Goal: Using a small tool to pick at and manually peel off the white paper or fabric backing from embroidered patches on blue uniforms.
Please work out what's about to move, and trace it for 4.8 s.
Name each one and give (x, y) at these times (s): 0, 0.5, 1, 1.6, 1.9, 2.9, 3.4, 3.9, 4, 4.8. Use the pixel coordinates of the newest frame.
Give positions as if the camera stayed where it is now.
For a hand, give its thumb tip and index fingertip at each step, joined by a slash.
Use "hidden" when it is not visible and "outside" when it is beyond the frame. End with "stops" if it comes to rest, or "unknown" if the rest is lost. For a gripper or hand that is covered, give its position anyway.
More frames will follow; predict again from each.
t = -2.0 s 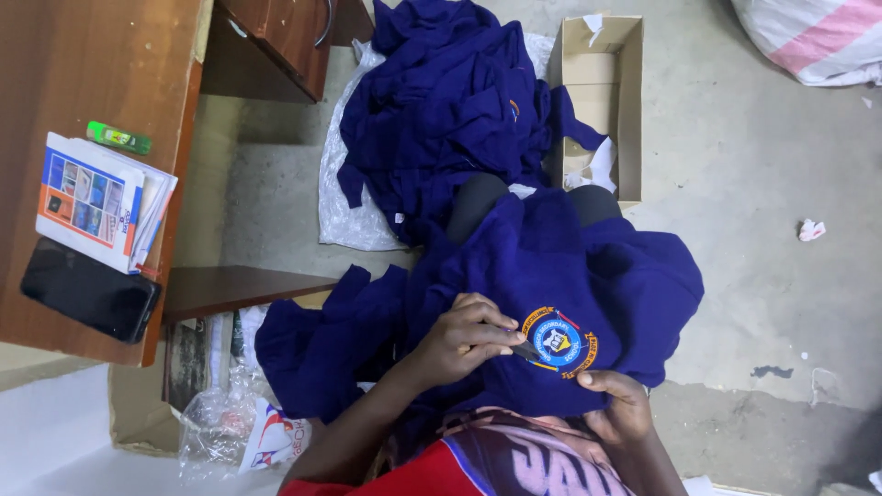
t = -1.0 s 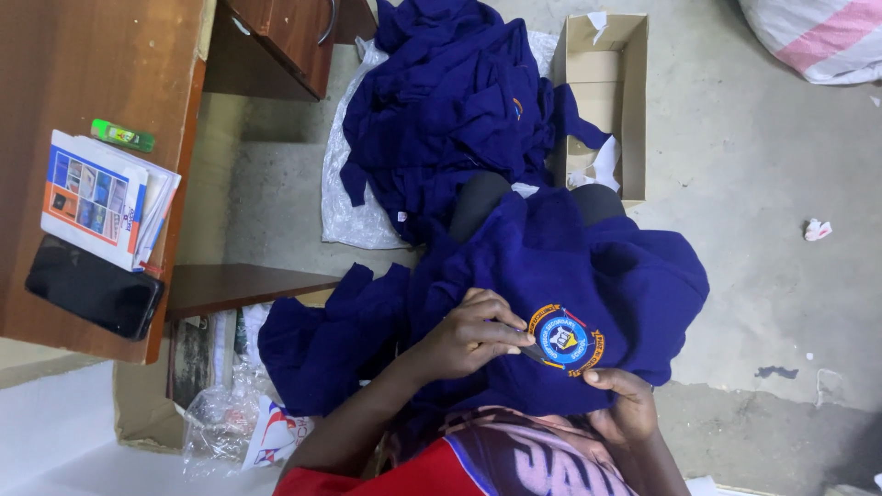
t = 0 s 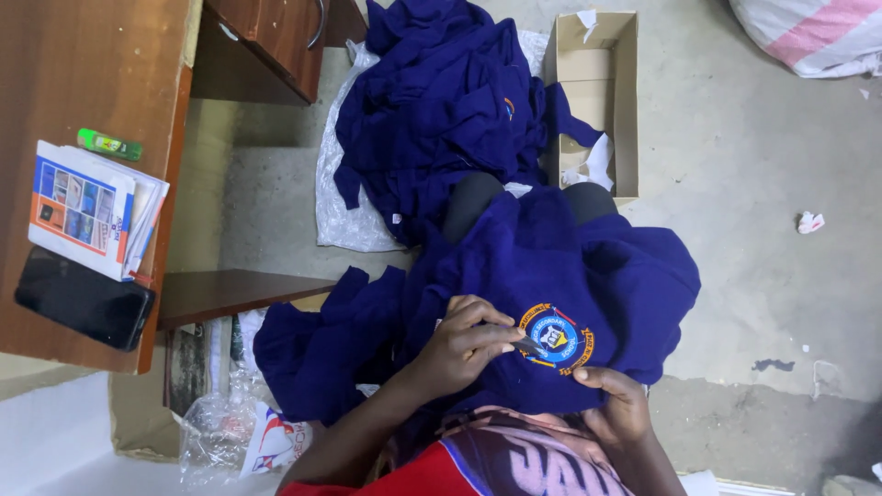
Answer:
small purple-handled thread snips: (518, 343) (519, 344) (518, 345) (519, 346) (515, 348) (526, 349) (512, 333) (517, 364) (504, 331) (511, 331)
left hand: (507, 347)/(522, 338) (509, 349)/(523, 341) (511, 351)/(523, 339) (512, 353)/(523, 339) (511, 353)/(520, 339) (524, 341)/(543, 338) (524, 335)/(533, 324) (529, 360)/(530, 362) (528, 343)/(517, 314) (512, 345)/(523, 320)

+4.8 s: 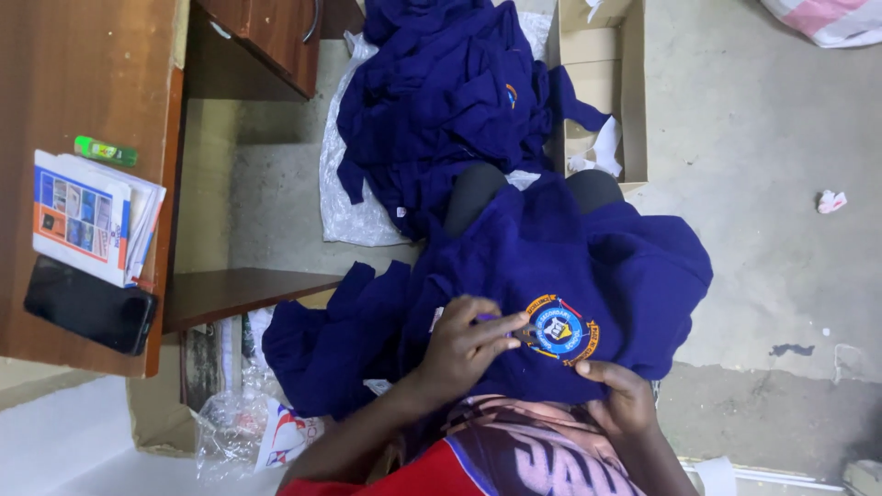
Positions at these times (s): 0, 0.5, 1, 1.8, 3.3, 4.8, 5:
small purple-handled thread snips: (514, 329) (519, 352) (521, 332) (525, 315) (533, 315) (529, 316) (523, 314)
left hand: (515, 344)/(525, 319) (523, 360)/(526, 335) (520, 341)/(531, 317) (527, 330)/(535, 308) (534, 324)/(542, 316) (541, 326)/(543, 308) (531, 321)/(534, 301)
right hand: (589, 377)/(580, 367) (586, 392)/(575, 366) (580, 389)/(572, 369) (583, 378)/(577, 372) (585, 400)/(575, 376) (579, 392)/(572, 371) (583, 381)/(575, 379)

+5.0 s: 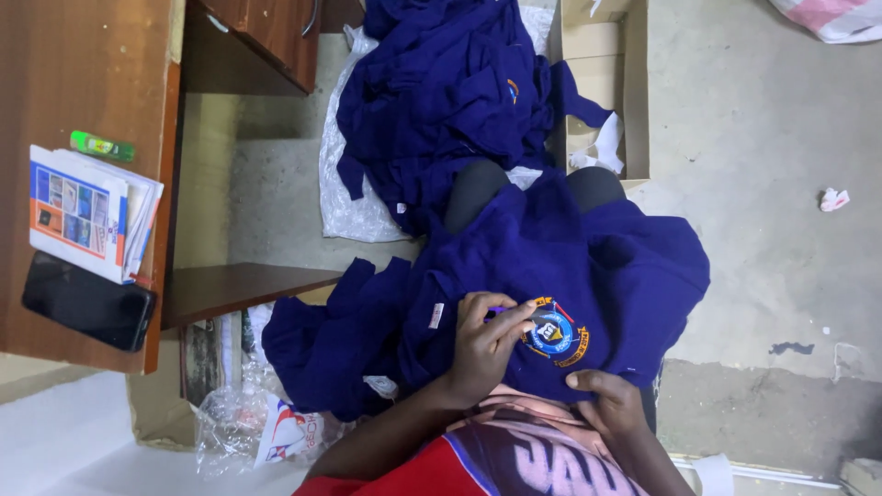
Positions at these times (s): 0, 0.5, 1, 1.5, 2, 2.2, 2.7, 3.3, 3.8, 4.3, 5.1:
left hand: (531, 325)/(533, 306) (533, 319)/(537, 301) (530, 322)/(532, 303) (532, 326)/(533, 305) (532, 325)/(535, 305) (530, 327)/(534, 307) (532, 321)/(535, 307) (532, 319)/(535, 298) (534, 333)/(534, 308) (537, 340)/(537, 313) (543, 341)/(543, 315)
right hand: (582, 384)/(574, 382) (579, 397)/(570, 390) (585, 390)/(586, 395) (586, 391)/(587, 395) (583, 396)/(587, 396) (579, 399)/(577, 391) (578, 402)/(579, 393) (582, 392)/(574, 393) (574, 407)/(572, 392) stops

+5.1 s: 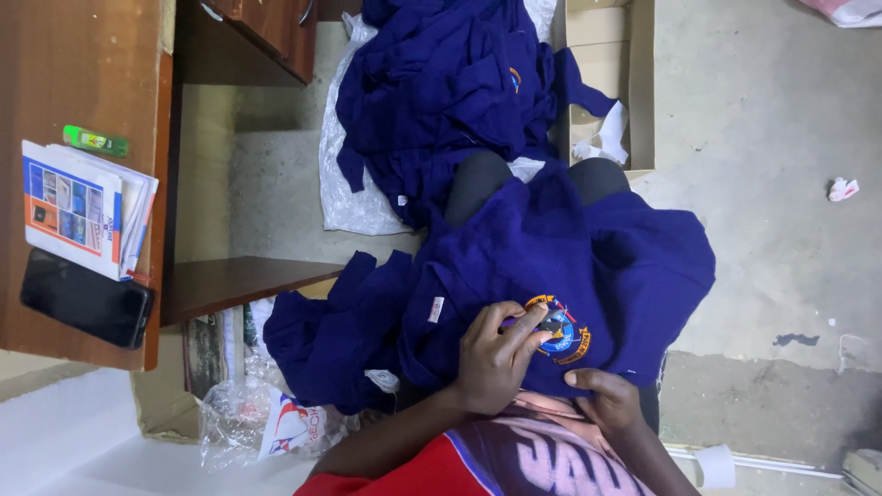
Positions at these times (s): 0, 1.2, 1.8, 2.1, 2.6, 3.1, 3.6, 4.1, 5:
small purple-handled thread snips: (532, 325) (532, 316) (533, 317) (529, 321) (549, 338) (551, 336) (565, 333) (551, 332) (560, 334)
left hand: (545, 334)/(545, 309) (535, 325)/(535, 302) (538, 325)/(535, 302) (538, 321)/(539, 305) (560, 353)/(561, 320) (561, 349)/(557, 318) (568, 348)/(568, 316) stops
right hand: (575, 393)/(572, 380) (576, 386)/(571, 381) (585, 382)/(577, 385) (579, 391)/(577, 374) (607, 343)/(586, 324) (586, 365)/(600, 338) (601, 350)/(585, 336) (615, 342)/(590, 332) (618, 339)/(592, 332)

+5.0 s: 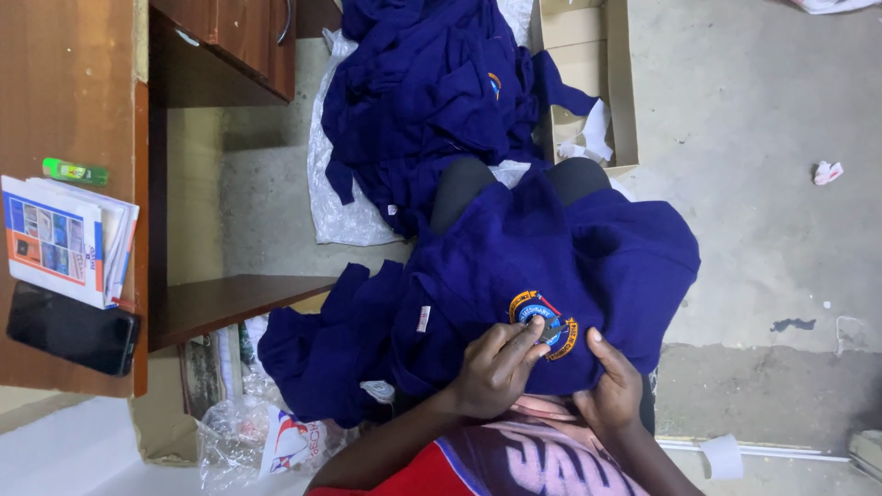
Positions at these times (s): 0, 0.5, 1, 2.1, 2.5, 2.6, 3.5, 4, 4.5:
small purple-handled thread snips: (537, 335) (540, 328) (497, 316) (538, 329) (536, 319) (534, 323) (546, 335) stops
left hand: (543, 345)/(540, 318) (539, 339)/(544, 316) (523, 329)/(512, 316) (537, 336)/(543, 328) (545, 330)/(546, 336) (539, 331)/(542, 333) (547, 353)/(547, 315) stops
right hand: (599, 336)/(573, 331) (600, 338)/(580, 333) (584, 343)/(563, 360) (584, 345)/(569, 347) (580, 355)/(575, 340) (582, 355)/(580, 333) (578, 352)/(577, 328) (589, 337)/(591, 305) (577, 347)/(580, 328)

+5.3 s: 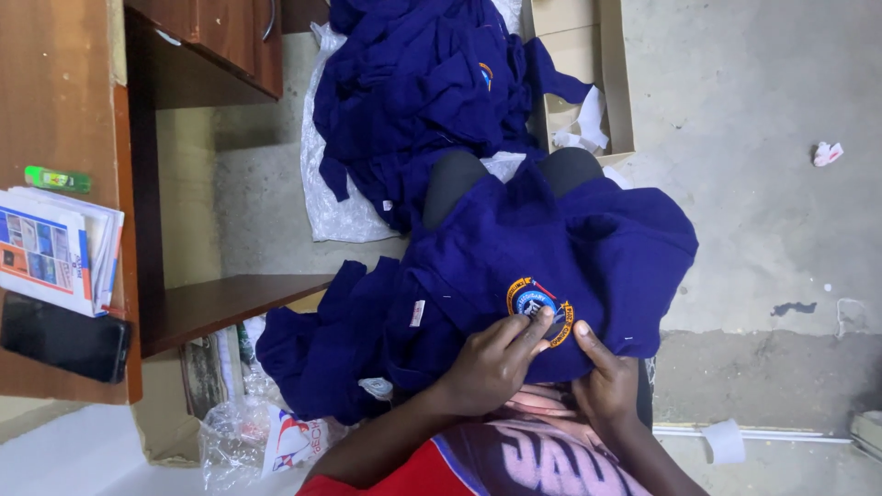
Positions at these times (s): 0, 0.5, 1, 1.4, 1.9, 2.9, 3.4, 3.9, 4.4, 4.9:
small purple-handled thread snips: (544, 328) (538, 324) (542, 323) (548, 323) (530, 312) (541, 338) (536, 333) (541, 332) (538, 335) (535, 337)
left hand: (542, 342)/(548, 309) (535, 336)/(546, 308) (538, 334)/(550, 308) (541, 330)/(551, 303) (532, 329)/(535, 298) (531, 345)/(550, 335) (527, 340)/(543, 327) stops
right hand: (579, 331)/(576, 314) (582, 333)/(584, 301) (583, 332)/(586, 299) (585, 330)/(587, 303) (579, 334)/(575, 311) (587, 330)/(612, 294) (580, 330)/(598, 294) (581, 332)/(578, 308) (579, 332)/(584, 298) (574, 343)/(572, 322)

